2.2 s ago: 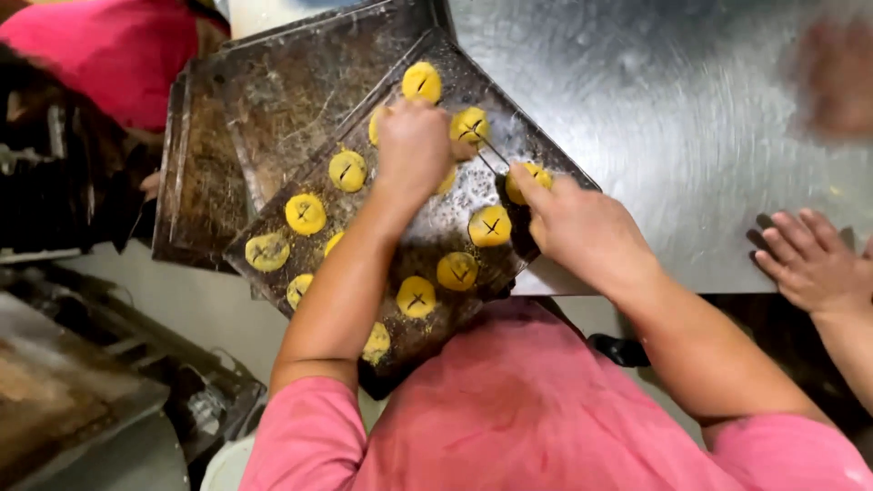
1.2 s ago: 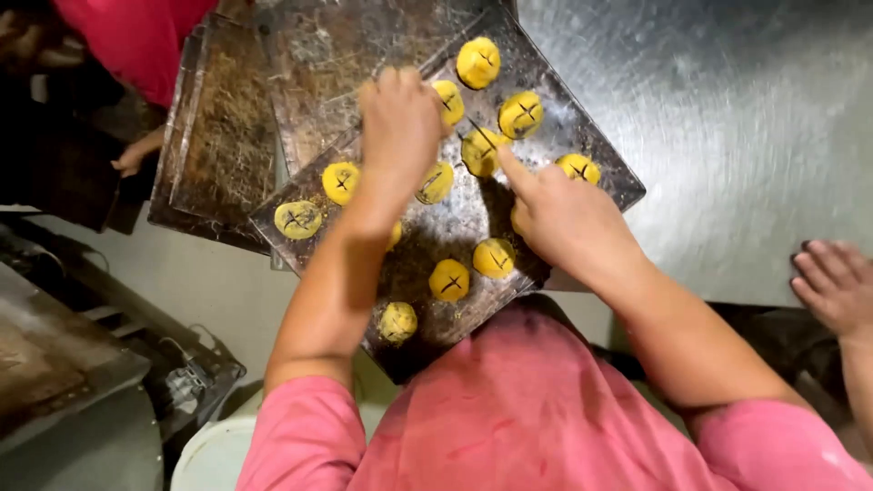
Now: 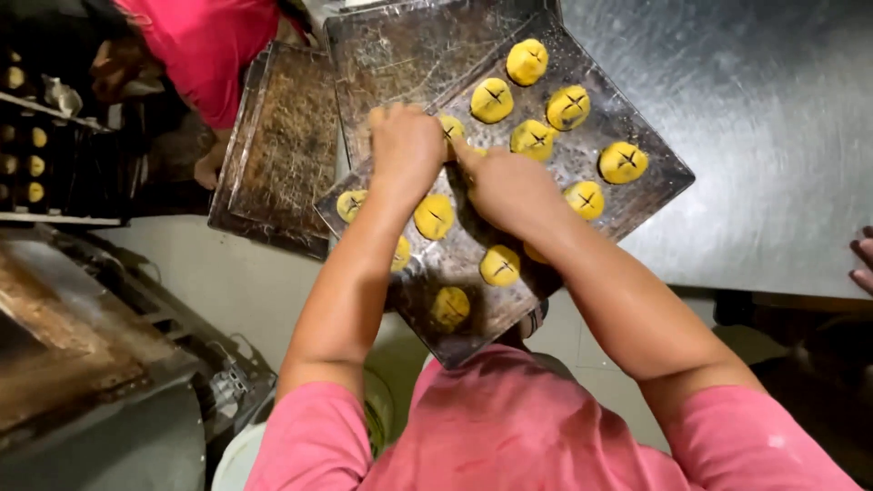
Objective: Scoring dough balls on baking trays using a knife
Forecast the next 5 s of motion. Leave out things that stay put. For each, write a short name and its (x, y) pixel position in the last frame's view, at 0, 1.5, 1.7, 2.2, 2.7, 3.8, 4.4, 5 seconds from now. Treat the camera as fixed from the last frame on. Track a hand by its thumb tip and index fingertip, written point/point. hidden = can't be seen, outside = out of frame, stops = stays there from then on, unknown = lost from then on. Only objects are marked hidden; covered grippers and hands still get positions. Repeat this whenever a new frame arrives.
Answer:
green-handled knife: (456, 146) (688, 353) (669, 344) (749, 331) outside outside outside outside
baking tray of yellow dough balls: (505, 184) (544, 215) (580, 240) (657, 246) outside hidden hidden hidden
left hand: (454, 150)/(431, 140) (517, 365)/(516, 363) (459, 356)/(471, 347) (512, 370)/(503, 305) (841, 191)/(870, 109) outside unknown
right hand: (481, 187)/(463, 148) (665, 346)/(678, 342) (661, 323)/(653, 329) (730, 337)/(717, 305) outside outside outside outside/(864, 346)

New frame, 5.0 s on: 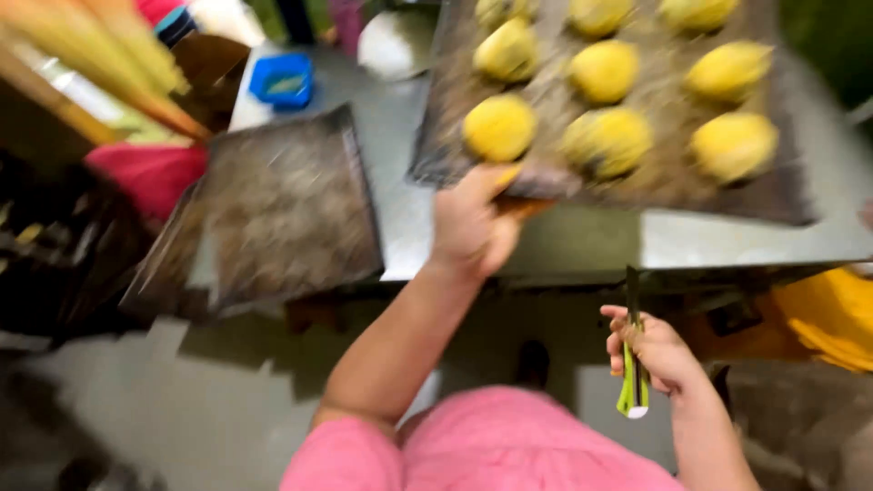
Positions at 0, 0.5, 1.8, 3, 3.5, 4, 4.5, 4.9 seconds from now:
green-handled knife: (633, 344) (515, 265) (290, 279) (220, 189) (201, 153) (253, 148) (271, 174) (293, 198)
baking tray of yellow dough balls: (607, 68) (311, 202) (283, 187) stops
left hand: (518, 164)/(521, 157) (308, 285)/(303, 271) (272, 279)/(254, 261) (242, 209)/(230, 204) (224, 173)/(215, 167) (252, 150)/(245, 150) (285, 199)/(272, 185) (305, 229)/(293, 209)
right hand: (614, 320)/(608, 310) (503, 259)/(512, 237) (298, 312)/(288, 274) (235, 217)/(230, 193) (212, 177)/(210, 155) (258, 173)/(261, 151) (278, 204)/(280, 183) (300, 232)/(301, 207)

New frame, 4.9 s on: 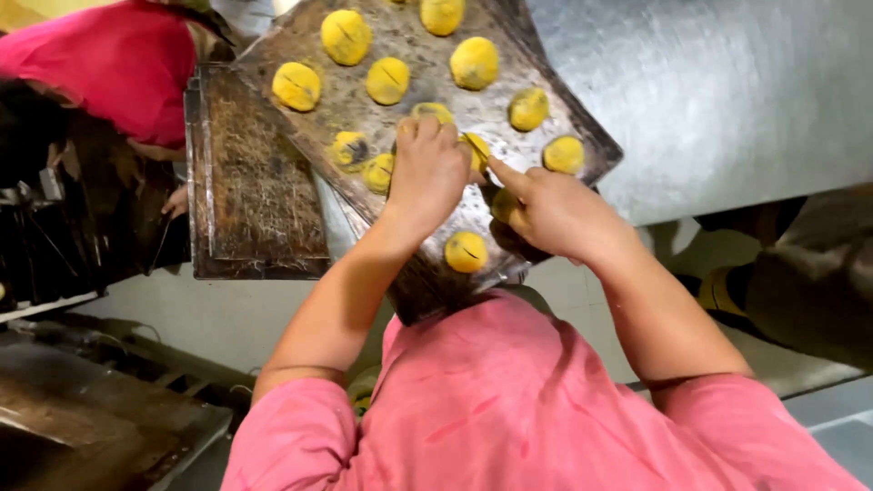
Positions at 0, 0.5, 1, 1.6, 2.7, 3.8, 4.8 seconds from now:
green-handled knife: (484, 157) (571, 244) (608, 171) (502, 60) outside (632, 279) (568, 330)
baking tray of yellow dough balls: (428, 123) (428, 123) (428, 123) (428, 123) (428, 123) (408, 207) (439, 161)
left hand: (477, 184)/(454, 158) (524, 225)/(498, 211) (544, 170)/(514, 156) (478, 89)/(454, 78) outside (457, 309)/(434, 317) (405, 318)/(381, 304)
right hand: (520, 216)/(495, 168) (609, 280)/(573, 232) (646, 223)/(611, 174) (538, 116)/(510, 75) (538, 50)/(487, 0) (616, 289)/(619, 289) (576, 357)/(565, 306)

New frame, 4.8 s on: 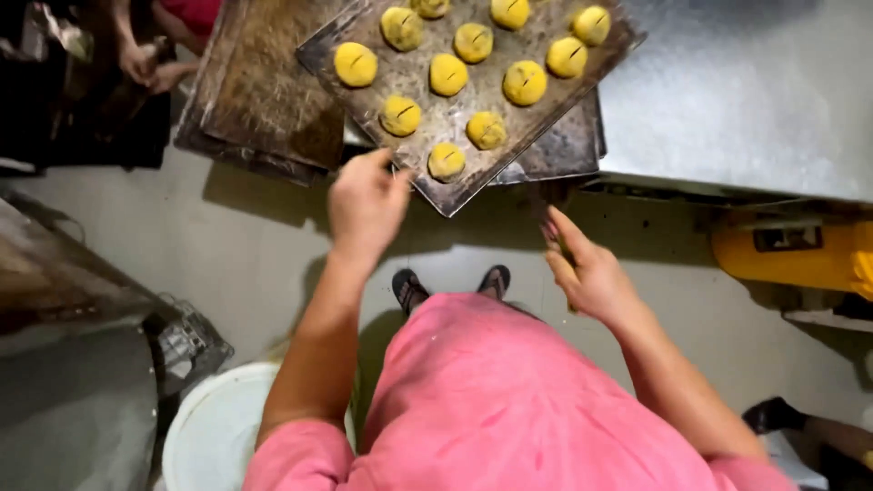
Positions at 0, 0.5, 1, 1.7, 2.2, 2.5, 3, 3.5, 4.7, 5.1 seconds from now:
green-handled knife: (551, 229) (478, 187) (413, 110) (400, 86) (453, 71) (493, 108) (490, 122) (530, 66) (472, 7) outside
left hand: (406, 173)/(389, 149) (447, 185)/(429, 174) (399, 129)/(383, 129) (382, 81)/(351, 68) (433, 86)/(406, 70) (443, 103)/(435, 100) (485, 158)/(465, 138) (523, 106)/(502, 94) (431, 15)/(413, 13) outside
right hand: (552, 255)/(553, 207) (496, 224)/(499, 197) (448, 152)/(420, 111) (441, 112)/(417, 70) (475, 119)/(462, 73) (520, 152)/(502, 112) (523, 172)/(501, 129) (562, 114)/(540, 76) (507, 44)/(479, 6) (527, 15)/outside

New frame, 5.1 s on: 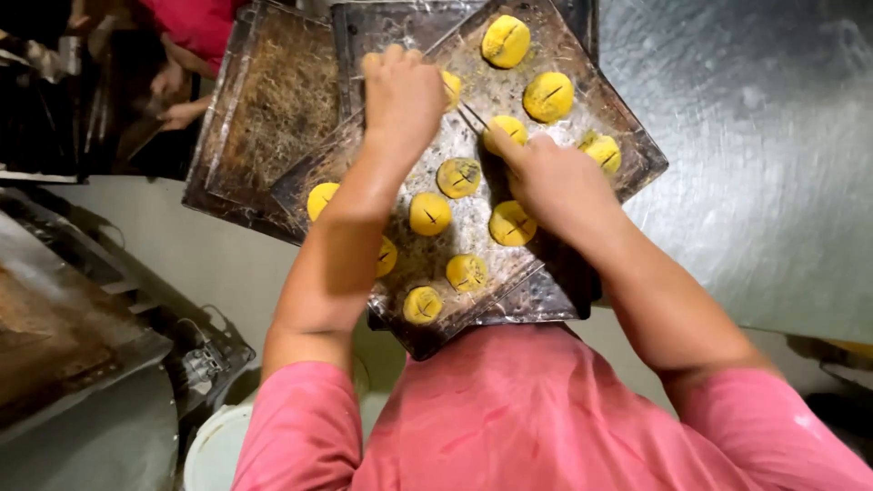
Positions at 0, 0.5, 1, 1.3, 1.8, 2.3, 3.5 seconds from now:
green-handled knife: (484, 125) (573, 187) (635, 223) (622, 166) (575, 104) hidden (656, 333)
baking tray of yellow dough balls: (464, 175) (464, 175) (464, 175) (464, 175) (464, 175) (464, 175) (543, 249)
left hand: (431, 98)/(426, 109) (492, 155)/(477, 165) (579, 213)/(554, 190) (575, 159)/(569, 157) (532, 99)/(525, 110) (504, 44)/(490, 51) (388, 342)/(398, 308)
right hand: (521, 168)/(494, 124) (599, 244)/(579, 194) (659, 269)/(639, 222) (651, 221)/(627, 168) (616, 154)/(576, 107) (563, 85)/(523, 38) (624, 346)/(633, 318)

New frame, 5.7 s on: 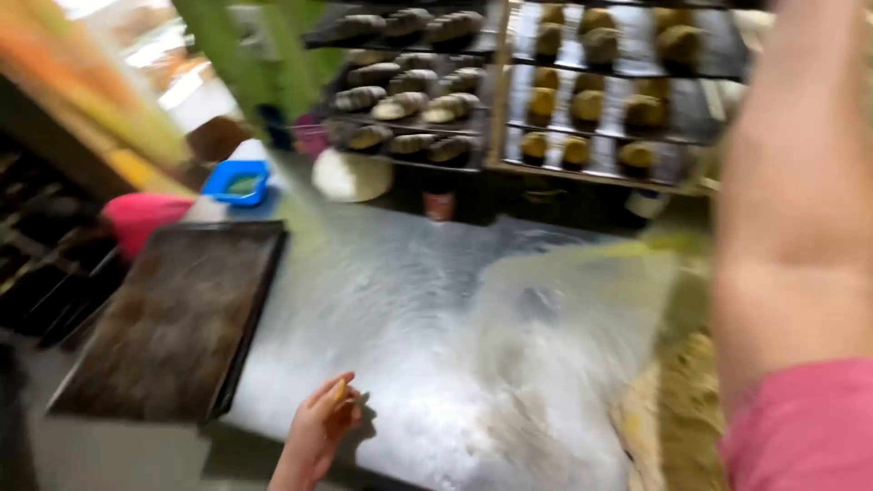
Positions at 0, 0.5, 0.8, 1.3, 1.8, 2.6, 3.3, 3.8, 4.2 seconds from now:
green-handled knife: hidden hidden hidden (361, 462) (299, 423) (123, 408) (97, 386) (99, 346) (97, 306)
baking tray of yellow dough balls: hidden hidden hidden (279, 335) (227, 320) (216, 325) stops
left hand: (341, 388)/(352, 377) outside outside outside/(141, 483) (104, 427)/(113, 423) (133, 430)/(121, 420) (124, 373)/(120, 375) (135, 347)/(122, 340) (127, 309)/(118, 317)

